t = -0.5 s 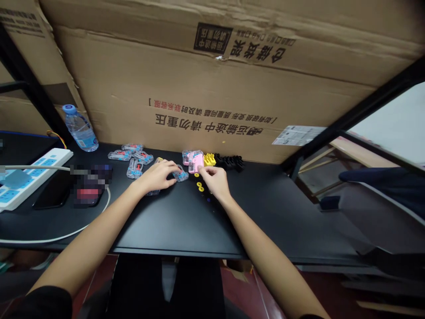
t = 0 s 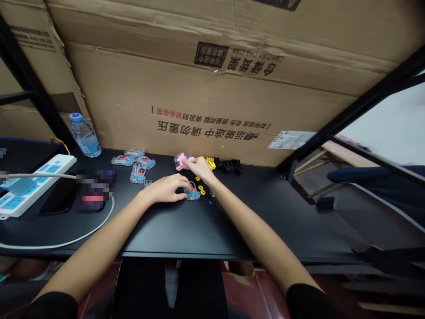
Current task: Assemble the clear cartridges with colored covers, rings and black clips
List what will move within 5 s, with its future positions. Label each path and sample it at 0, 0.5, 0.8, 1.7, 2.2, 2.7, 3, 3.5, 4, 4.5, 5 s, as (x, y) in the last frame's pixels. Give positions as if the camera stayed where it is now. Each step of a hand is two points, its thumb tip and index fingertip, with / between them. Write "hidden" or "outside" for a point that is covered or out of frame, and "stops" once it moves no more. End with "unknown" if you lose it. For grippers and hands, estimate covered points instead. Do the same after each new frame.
clear cartridge with blue and red gears: (192, 191) (191, 189) (191, 189) (191, 186) (193, 195) (187, 181) (184, 177) (183, 177) (181, 175) (185, 179) (183, 180)
clear cartridge with blue and red gears: hidden hidden (179, 183) (175, 163) stops
clear cartridge with blue and red gears: (148, 184) (154, 177) stops
left hand: (187, 195)/(193, 194) (184, 179)/(185, 172) (181, 173)/(181, 167) (176, 167)/(167, 177) (190, 183)/(183, 184) (188, 191)/(191, 169) (183, 185)/(187, 162) (183, 186)/(189, 165) (186, 180)/(184, 169) (191, 175)/(188, 173) (188, 178)/(186, 177)
right hand: (182, 159)/(187, 170) (202, 159)/(202, 171) (205, 161)/(207, 173) (184, 192)/(184, 180) (199, 168)/(195, 173) (198, 179)/(190, 175) (187, 189)/(182, 173) (187, 187)/(183, 173) (188, 182)/(182, 172) (199, 167)/(195, 166) (213, 165)/(209, 163)

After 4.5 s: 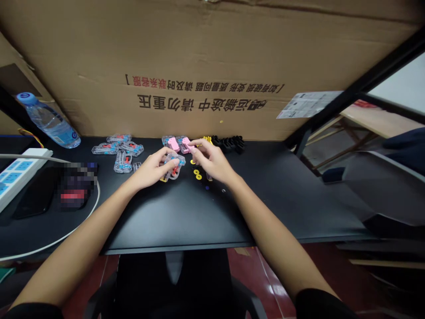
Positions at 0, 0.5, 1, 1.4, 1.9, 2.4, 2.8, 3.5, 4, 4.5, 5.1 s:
clear cartridge with blue and red gears: (173, 166) (172, 167) (171, 176) (170, 177) stops
yellow plastic cover: (201, 144) (201, 145) (201, 143) (201, 140) (173, 156) (174, 159) (177, 158) (179, 160) (171, 157) (171, 159) (175, 160)
small yellow ring: (193, 162) (193, 162) (193, 162) (193, 162) (193, 162) (191, 163) (185, 154) hidden hidden hidden hidden
small yellow ring: (196, 172) (196, 172) (196, 172) (196, 172) (196, 172) (196, 172) (196, 172) (196, 172) (196, 172) (195, 172) (182, 159)
left hand: (180, 161)/(178, 158) (178, 164)/(177, 163) (175, 168)/(173, 167) (176, 162)/(176, 161) (179, 157)/(176, 155) (179, 157)/(178, 157) (180, 160)/(181, 153) (182, 162)/(182, 156) (175, 156)/(172, 147) (175, 156)/(172, 148) (177, 162)/(178, 150)
right hand: (190, 150)/(186, 149) (209, 145)/(205, 144) (200, 146)/(202, 146) (202, 143)/(204, 145) (192, 155)/(191, 154) (189, 162)/(189, 162) (184, 153)/(183, 152) (178, 159)/(180, 158) (195, 164)/(198, 165) (191, 173)/(198, 172) (178, 162)/(182, 160)

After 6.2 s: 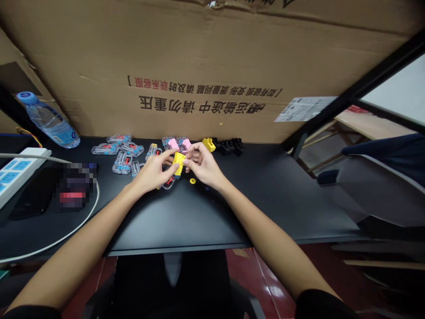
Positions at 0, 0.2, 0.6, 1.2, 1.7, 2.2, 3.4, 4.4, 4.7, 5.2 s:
clear cartridge with blue and red gears: (169, 183) (169, 183) (169, 183) (175, 175) (170, 151) (173, 153) (172, 150) (174, 157) stops
yellow plastic cover: (179, 163) (177, 159) (180, 157) (202, 147) (192, 155) (189, 159) (189, 159) (185, 160) stops
left hand: (178, 165)/(180, 151) (178, 161)/(177, 149) (180, 161)/(184, 153) (178, 182)/(177, 166) (177, 153)/(173, 153) (180, 155)/(177, 153) (177, 153)/(175, 145) (181, 159)/(176, 143) (181, 159)/(177, 143) (180, 159)/(179, 145)
right hand: (179, 160)/(189, 154) (180, 158)/(186, 149) (180, 155)/(176, 148) (200, 137)/(198, 146) (189, 147)/(190, 160) (185, 151)/(188, 164) (184, 151)/(188, 164) (182, 152)/(182, 163) (182, 153)/(182, 165) (181, 154)/(182, 167)

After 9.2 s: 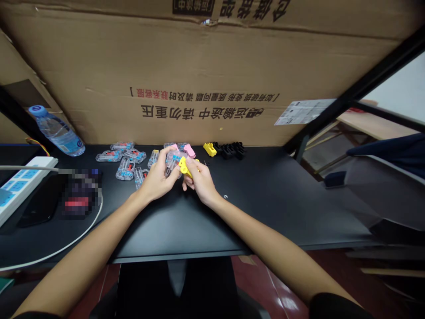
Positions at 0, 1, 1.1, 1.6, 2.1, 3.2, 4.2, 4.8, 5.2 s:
clear cartridge with blue and red gears: (173, 163) (173, 163) (173, 163) (174, 162) (182, 160) (175, 153) (176, 155) (183, 156) (176, 151)
yellow plastic cover: (186, 167) (186, 167) (186, 167) (189, 165) (194, 167) (185, 162) (186, 161) (194, 161) (182, 157)
left hand: (178, 167)/(176, 149) (181, 165)/(178, 153) (181, 164)/(178, 153) (181, 163)/(178, 153) (175, 169)/(183, 152) (176, 158)/(175, 157) (169, 154)/(172, 151) (180, 166)/(179, 164) (180, 163)/(176, 169)
right hand: (185, 158)/(185, 171) (184, 158)/(186, 173) (184, 158)/(185, 172) (181, 161)/(181, 171) (186, 157)/(188, 168) (182, 165)/(183, 162) (185, 160)/(187, 159) (199, 143)/(189, 160) (182, 160)/(182, 163)

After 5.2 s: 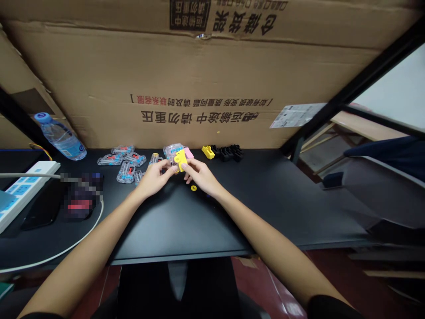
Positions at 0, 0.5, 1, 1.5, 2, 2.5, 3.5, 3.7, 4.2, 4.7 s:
clear cartridge with pink cover: (171, 153) (171, 153) (171, 153) (171, 153) (171, 153) (171, 153) (178, 155) stops
clear cartridge with blue and red gears: (175, 154) (175, 152) (176, 151) (191, 142) (174, 156) (156, 155) (163, 155) stops
clear cartridge with blue and red gears: (155, 160) (155, 160) (155, 160) (163, 172) (173, 185) stops
yellow plastic cover: (181, 159) (183, 156) (182, 157) (198, 146) (181, 159) (163, 158) (168, 157) stops
left hand: (179, 165)/(176, 171) (177, 164)/(175, 171) (177, 164)/(176, 173) (167, 170)/(168, 171) (179, 171)/(171, 161) (163, 160)/(161, 156) (170, 170)/(169, 161) (171, 170)/(170, 159) (168, 167)/(170, 158) (178, 179)/(179, 180)
right hand: (181, 163)/(181, 166) (185, 159)/(185, 166) (179, 165)/(181, 172) (199, 148)/(197, 157) (183, 159)/(188, 176) (185, 159)/(182, 169) (193, 161)/(190, 161) (193, 162)/(190, 160) (189, 166)/(187, 159) (210, 153)/(205, 149)

